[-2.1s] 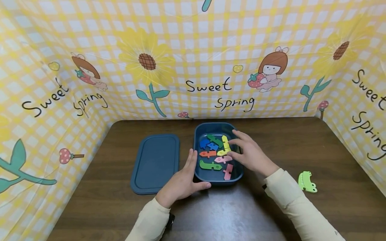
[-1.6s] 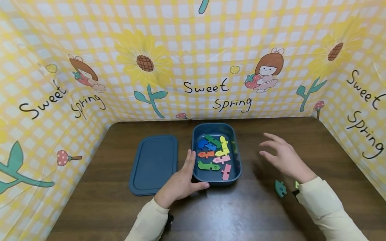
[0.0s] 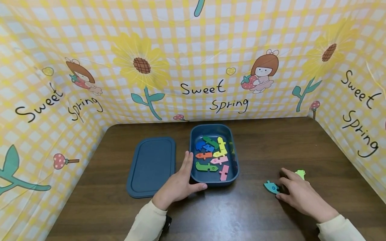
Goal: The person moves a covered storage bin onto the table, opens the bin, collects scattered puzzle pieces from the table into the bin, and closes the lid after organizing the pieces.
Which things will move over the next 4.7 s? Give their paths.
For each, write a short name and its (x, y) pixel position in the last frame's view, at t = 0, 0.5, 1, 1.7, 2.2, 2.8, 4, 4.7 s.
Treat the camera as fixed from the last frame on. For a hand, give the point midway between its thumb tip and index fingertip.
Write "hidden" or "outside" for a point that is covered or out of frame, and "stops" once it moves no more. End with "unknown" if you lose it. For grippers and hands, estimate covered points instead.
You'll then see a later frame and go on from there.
teal puzzle piece: (271, 187) (269, 186) (259, 175) (248, 164) (238, 160) (224, 158) (210, 168) (209, 170)
right hand: (268, 190) (265, 190) (256, 179) (246, 168) (236, 164) (222, 161) (208, 169) (207, 172)

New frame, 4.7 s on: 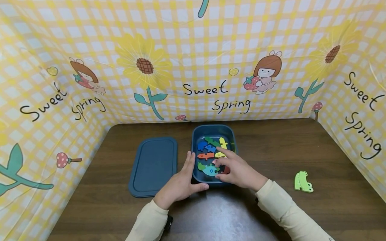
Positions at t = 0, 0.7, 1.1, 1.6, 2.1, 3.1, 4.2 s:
teal puzzle piece: (210, 171) (209, 173) (209, 178) stops
light green crocodile head puzzle piece: (303, 182) (303, 182) (303, 182) (303, 182) (303, 181) (297, 176) (282, 162)
right hand: (209, 173) (207, 173) (207, 171) (243, 159) (293, 179) (293, 178) (279, 164)

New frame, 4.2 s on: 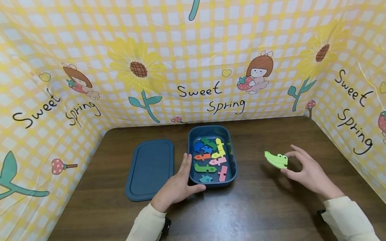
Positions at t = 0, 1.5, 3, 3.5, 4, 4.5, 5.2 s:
light green crocodile head puzzle piece: (276, 160) (242, 150) (217, 146) (213, 147) (212, 147) (212, 148) (211, 155)
right hand: (274, 162) (241, 154) (216, 149) (211, 149) (211, 149) (210, 149) (209, 145)

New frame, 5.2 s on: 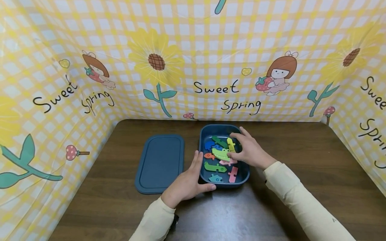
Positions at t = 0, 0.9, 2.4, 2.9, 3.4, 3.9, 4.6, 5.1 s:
dark blue bin lid: (160, 163) (160, 163) (161, 164) (157, 162) (156, 163) (154, 156) (173, 141) (197, 140)
left hand: (203, 167) (188, 160) (141, 172) (133, 171) (139, 177) (139, 171) (158, 160) (182, 158)
right hand: (222, 144) (212, 150) (163, 172) (162, 163) (156, 171) (156, 165) (175, 153) (199, 154)

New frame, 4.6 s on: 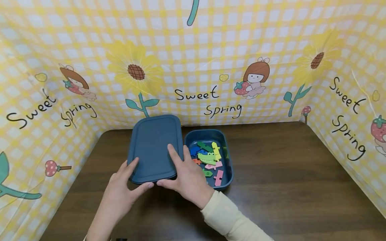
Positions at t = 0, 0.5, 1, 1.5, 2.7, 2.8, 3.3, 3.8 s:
dark blue bin lid: (156, 148) (180, 146) (200, 150) (206, 154) stops
left hand: (141, 168) (165, 165) (185, 168) (193, 172) (191, 155) (191, 153) (190, 152) (189, 149)
right hand: (157, 160) (181, 160) (201, 164) (209, 167) (211, 150) stops

